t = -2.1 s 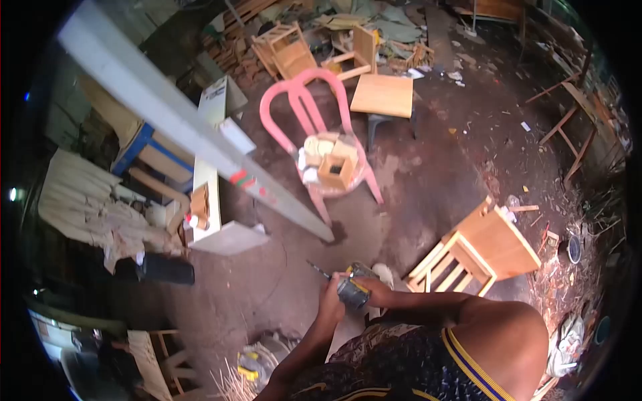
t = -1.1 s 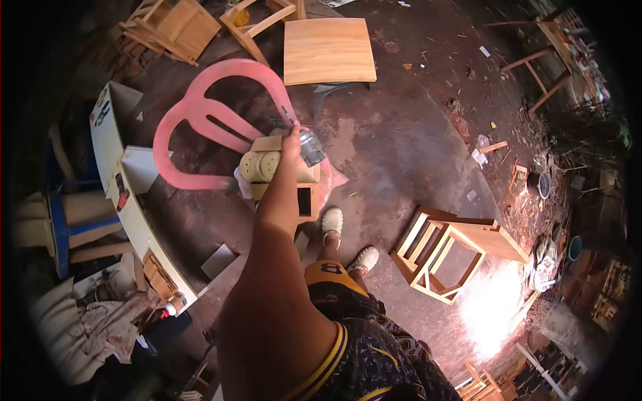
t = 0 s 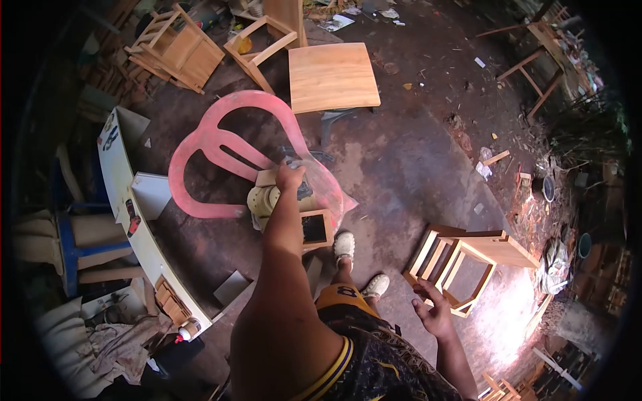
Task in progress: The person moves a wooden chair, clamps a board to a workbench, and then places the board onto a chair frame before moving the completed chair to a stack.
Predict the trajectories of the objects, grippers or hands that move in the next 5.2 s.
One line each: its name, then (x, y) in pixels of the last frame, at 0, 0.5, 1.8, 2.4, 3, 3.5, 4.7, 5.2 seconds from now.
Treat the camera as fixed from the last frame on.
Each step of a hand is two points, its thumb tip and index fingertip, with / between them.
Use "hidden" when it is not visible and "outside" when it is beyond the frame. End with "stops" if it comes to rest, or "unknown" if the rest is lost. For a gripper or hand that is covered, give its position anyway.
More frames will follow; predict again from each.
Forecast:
left hand: (304, 168)/(288, 162) (305, 170)/(285, 163) (383, 328)/(376, 314) (385, 301)/(383, 294) (428, 311)/(425, 308) (455, 350)/(455, 341) (513, 354)/(513, 348) (523, 375)/(523, 371)
right hand: (415, 302)/(424, 279) (399, 303)/(393, 286) (442, 354)/(441, 356) (448, 368)/(446, 371) outside outside outside outside

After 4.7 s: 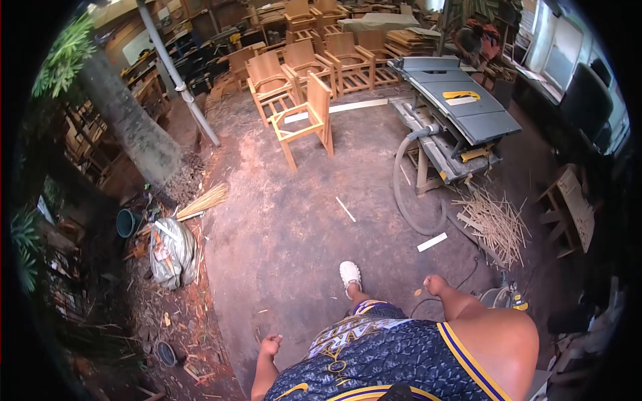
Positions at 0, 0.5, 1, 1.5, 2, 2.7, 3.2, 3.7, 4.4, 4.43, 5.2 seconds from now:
left hand: (281, 335)/(278, 336) (251, 245)/(249, 248) (257, 154)/(257, 153) (293, 153)/(296, 154) (268, 179)/(269, 175) (282, 221)/(286, 217) (277, 220)/(283, 217) (262, 207)/(265, 204) (244, 168)/(245, 164) (244, 165)/(245, 161) (232, 147)/(232, 150)
right hand: (425, 283)/(425, 286) (324, 163)/(323, 149) (351, 231)/(368, 230) (276, 315)/(285, 335) (271, 386)/outside outside unknown

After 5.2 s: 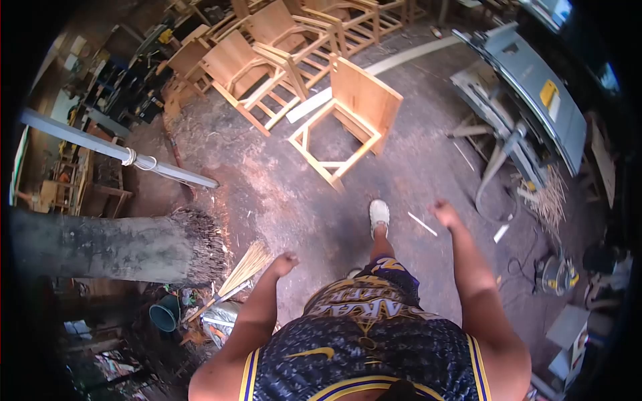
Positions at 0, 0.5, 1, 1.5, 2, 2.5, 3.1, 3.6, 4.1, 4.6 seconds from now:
open wooden chair frame without slats: (346, 122) (342, 125) (374, 141) (404, 201) (421, 259) (414, 277) (415, 286) (422, 283) (426, 293) (426, 286)
left hand: (300, 261)/(293, 255) (282, 319)/(274, 320) (270, 272)/(263, 274) (259, 202)/(255, 199) (318, 224)/(317, 214) (357, 258)/(357, 244) (300, 282)/(298, 278) (481, 282)/(482, 263) (474, 276)/(475, 267) (489, 278)/(482, 275)
right hand: (428, 206)/(435, 202) (381, 97)/(384, 93) (418, 137)/(422, 135) (445, 231)/(448, 232) (442, 309)/(446, 306) (432, 329)/(436, 329) (430, 335)/(437, 339) (429, 340)/(432, 337) (425, 350)/(438, 336) (418, 343)/(429, 329)

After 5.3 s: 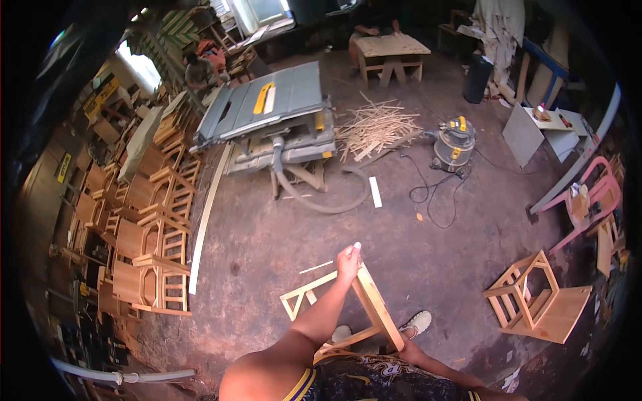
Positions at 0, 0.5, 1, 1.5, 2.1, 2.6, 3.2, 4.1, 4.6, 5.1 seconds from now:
open wooden chair frame without slats: (346, 311) (451, 251) (502, 224) (514, 206) (528, 192) (527, 182) (526, 187) stops
left hand: (358, 242)/(358, 254) (485, 177)/(489, 193) (538, 149)/(539, 159) (549, 141)/(549, 151) (556, 146)/(556, 144) (478, 158)/(469, 160) (462, 185)/(459, 185) (504, 178)/(499, 178) (490, 223)/(486, 223) (522, 252)/(512, 247)
right hand: (389, 355)/(391, 330) (497, 305)/(503, 281) (542, 253)/(547, 235) (559, 219)/(559, 206) (572, 183)/(569, 183) (552, 170)/(550, 170) (524, 151)/(520, 152) (572, 283)/(571, 286) (578, 317)/(583, 316) (576, 299)/(576, 299)

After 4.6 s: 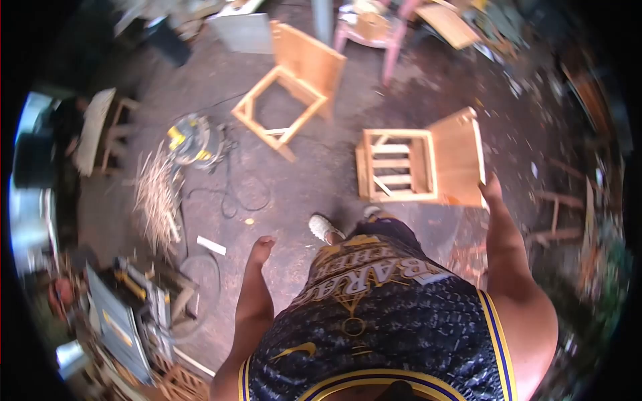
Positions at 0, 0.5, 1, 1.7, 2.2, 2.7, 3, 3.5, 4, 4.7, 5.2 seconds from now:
wooden chair with slatted lower shelf: (421, 163) (416, 158) (398, 149) (359, 140) (346, 135) (352, 136) (350, 135) (350, 136) (352, 127) (359, 121) (359, 116)
left hand: (274, 241)/(272, 240) (323, 255)/(311, 253) (349, 291)/(343, 293) (299, 279)/(295, 279) (338, 282)/(331, 287) (329, 255)/(321, 259) (339, 266)/(334, 269) (328, 248)/(322, 252) (326, 278)/(325, 276) (302, 223)/(299, 224) (292, 230)/(290, 233)
right hand: (480, 183)/(487, 171) (460, 153)/(461, 145) (442, 143)/(443, 138) (398, 117)/(394, 111) (377, 102)/(374, 100) (376, 100)/(375, 97) (377, 100)/(375, 97) (378, 101)/(375, 98) (382, 97)/(383, 94) (385, 88)/(383, 84) (389, 86)/(381, 71)

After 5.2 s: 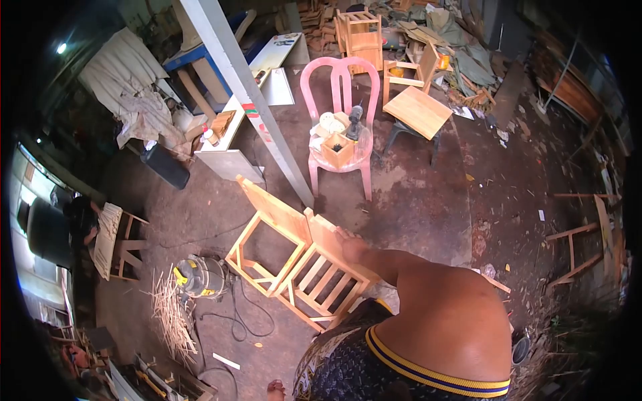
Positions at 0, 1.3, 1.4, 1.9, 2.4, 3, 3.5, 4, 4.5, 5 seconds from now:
wooden chair with slatted lower shelf: (326, 276) (328, 277) (313, 282) stops
left hand: (278, 376)/(278, 377) (247, 373)/(250, 378) (252, 375)/(253, 376) outside outside outside outside outside outside outside
right hand: (346, 248)/(337, 231) (353, 310)/(361, 285) (358, 303)/(361, 284) (331, 279)/(328, 272) (302, 312)/(292, 302) (268, 377)/(262, 370) outside/(240, 398) outside/(206, 397) (258, 398)/(254, 397) outside

